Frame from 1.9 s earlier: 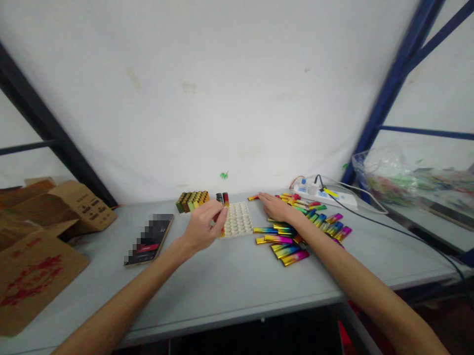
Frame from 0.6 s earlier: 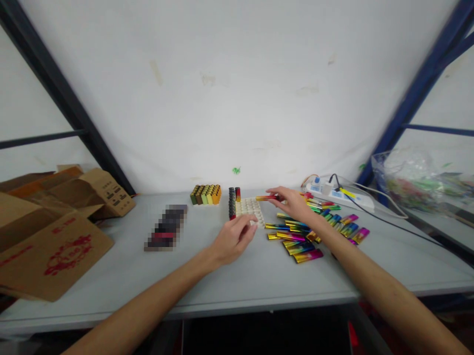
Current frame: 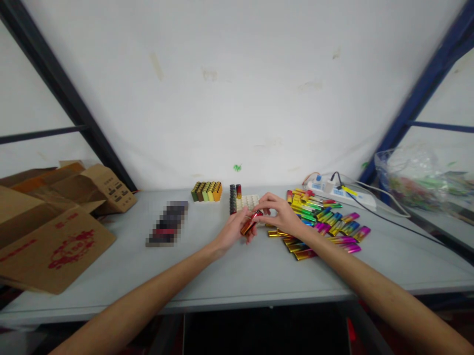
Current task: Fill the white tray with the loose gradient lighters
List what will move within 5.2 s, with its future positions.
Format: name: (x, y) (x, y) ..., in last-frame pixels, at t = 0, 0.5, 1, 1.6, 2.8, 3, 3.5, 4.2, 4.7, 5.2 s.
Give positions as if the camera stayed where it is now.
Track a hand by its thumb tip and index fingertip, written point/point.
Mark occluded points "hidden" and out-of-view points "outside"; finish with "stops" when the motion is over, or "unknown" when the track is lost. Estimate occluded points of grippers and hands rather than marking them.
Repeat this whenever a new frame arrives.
red-gold gradient lighter: (250, 223) (248, 221) (240, 222) (249, 216) (239, 194) stops
left hand: (250, 206)/(256, 225) (253, 209)/(254, 224) (245, 213)/(242, 226) (258, 209)/(256, 215) (241, 191)/(240, 189) (243, 190)/(241, 190) (243, 189)/(241, 189) (259, 223)/(260, 228) (264, 237)/(267, 241) (264, 233)/(264, 237)
right hand: (255, 220)/(252, 213) (273, 195)/(265, 199) (272, 195)/(265, 201) (271, 195)/(268, 205) (268, 198)/(267, 206) (270, 196)/(268, 204) (277, 193)/(276, 197) (288, 197)/(287, 191) (287, 201)/(285, 197) (280, 197)/(278, 198)

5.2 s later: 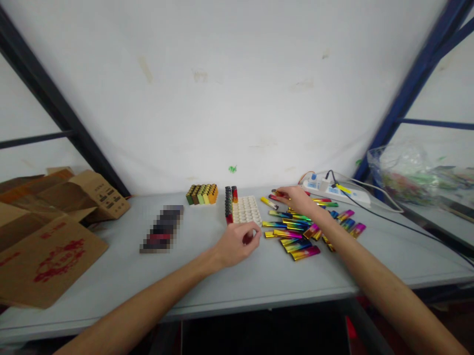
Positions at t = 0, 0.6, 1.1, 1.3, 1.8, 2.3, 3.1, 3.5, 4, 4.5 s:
red-gold gradient lighter: (280, 193) (257, 210) (260, 214) (258, 224) (248, 223) (242, 221) (244, 223) (243, 217) (241, 195) (235, 198)
left hand: (261, 234)/(260, 239) (253, 211)/(246, 212) (253, 210)/(245, 214) (256, 214)/(254, 221) (257, 214)/(256, 222) (252, 220)/(242, 235) (257, 221)/(247, 231) (255, 212)/(250, 217) (241, 191)/(242, 189) (236, 195)/(237, 195)
right hand: (276, 198)/(274, 198) (264, 218)/(269, 214) (267, 223)/(263, 208) (263, 221)/(258, 205) (262, 203)/(259, 201) (266, 199)/(265, 204) (264, 202)/(264, 207) stops

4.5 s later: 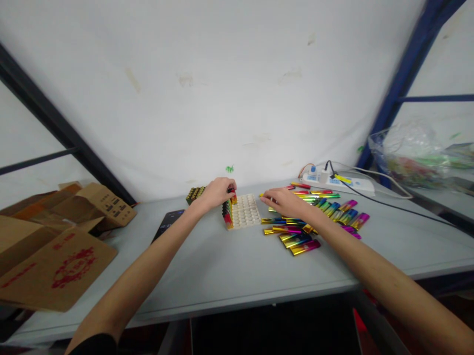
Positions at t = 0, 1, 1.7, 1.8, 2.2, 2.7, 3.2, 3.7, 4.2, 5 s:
black-gold gradient lighter: hidden (267, 200) (250, 218) (248, 222) (243, 225) (245, 227) (247, 221) (232, 195) (234, 201) (233, 199)
left hand: (234, 194)/(235, 194) (221, 193)/(222, 196) (243, 206)/(255, 212) (244, 206)/(255, 219) (247, 207)/(247, 231) (251, 213)/(249, 230) (255, 213)/(259, 214) (234, 188)/(235, 184) (235, 197)/(238, 198) (226, 194)/(227, 187)
right hand: (261, 199)/(265, 205) (269, 203)/(272, 202) (254, 213)/(252, 204) (250, 218)/(249, 208) (258, 194)/(258, 197) (260, 196)/(261, 199) (260, 197)/(261, 201) (260, 197)/(261, 202) (259, 200)/(261, 205) (279, 193)/(279, 191)

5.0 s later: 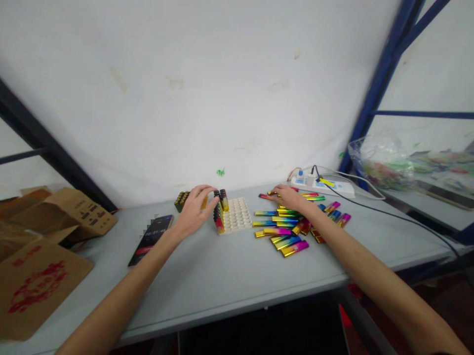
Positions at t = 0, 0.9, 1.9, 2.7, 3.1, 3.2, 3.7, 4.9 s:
red-gold gradient lighter: (267, 197) (258, 193) (259, 202) (248, 211) (231, 205) (227, 206) stops
left hand: (217, 199)/(218, 192) (225, 236)/(213, 193) stops
right hand: (269, 197)/(269, 195) (252, 189)/(253, 197) (255, 196)/(263, 206) (242, 206)/(244, 206) (229, 200)/(232, 200) (226, 202)/(229, 201) (223, 203)/(227, 205) (272, 196)/(267, 196)

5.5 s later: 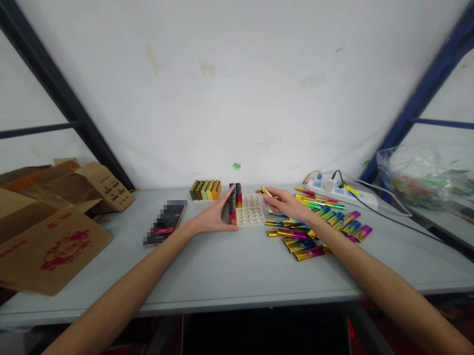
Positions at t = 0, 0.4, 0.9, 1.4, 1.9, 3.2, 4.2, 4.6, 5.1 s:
red-gold gradient lighter: (267, 193) (269, 198) (269, 195) (272, 194) (275, 194) (240, 202) stops
black-gold gradient lighter: hidden hidden hidden hidden hidden hidden hidden (297, 198) (285, 200)
right hand: (264, 196)/(259, 199) (262, 200)/(265, 196) (262, 196)/(262, 199) (263, 190)/(272, 202) (266, 191)/(272, 202) (240, 203)/(239, 204) (261, 204)/(261, 206) (290, 201)/(290, 201) (281, 203)/(280, 205)

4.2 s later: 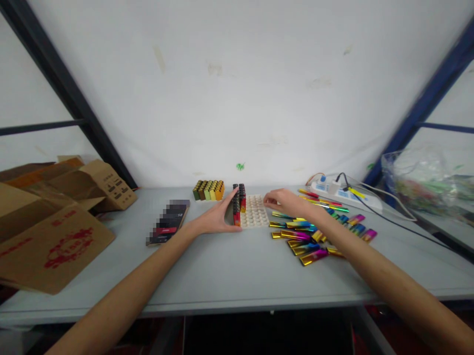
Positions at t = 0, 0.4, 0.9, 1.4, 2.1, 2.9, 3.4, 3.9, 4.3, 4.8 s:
black-gold gradient lighter: hidden (301, 200) (288, 202) (285, 195) (278, 201) (284, 200) (276, 202) (250, 207) (244, 208) (243, 207)
right hand: (264, 205)/(264, 207) (294, 203)/(293, 204) (284, 205)/(283, 207) (279, 198)/(280, 195) (276, 200)/(269, 200) (279, 200)/(288, 209) (271, 201)/(272, 204) (253, 206)/(251, 206) (245, 206)/(244, 208) (261, 204)/(263, 206)

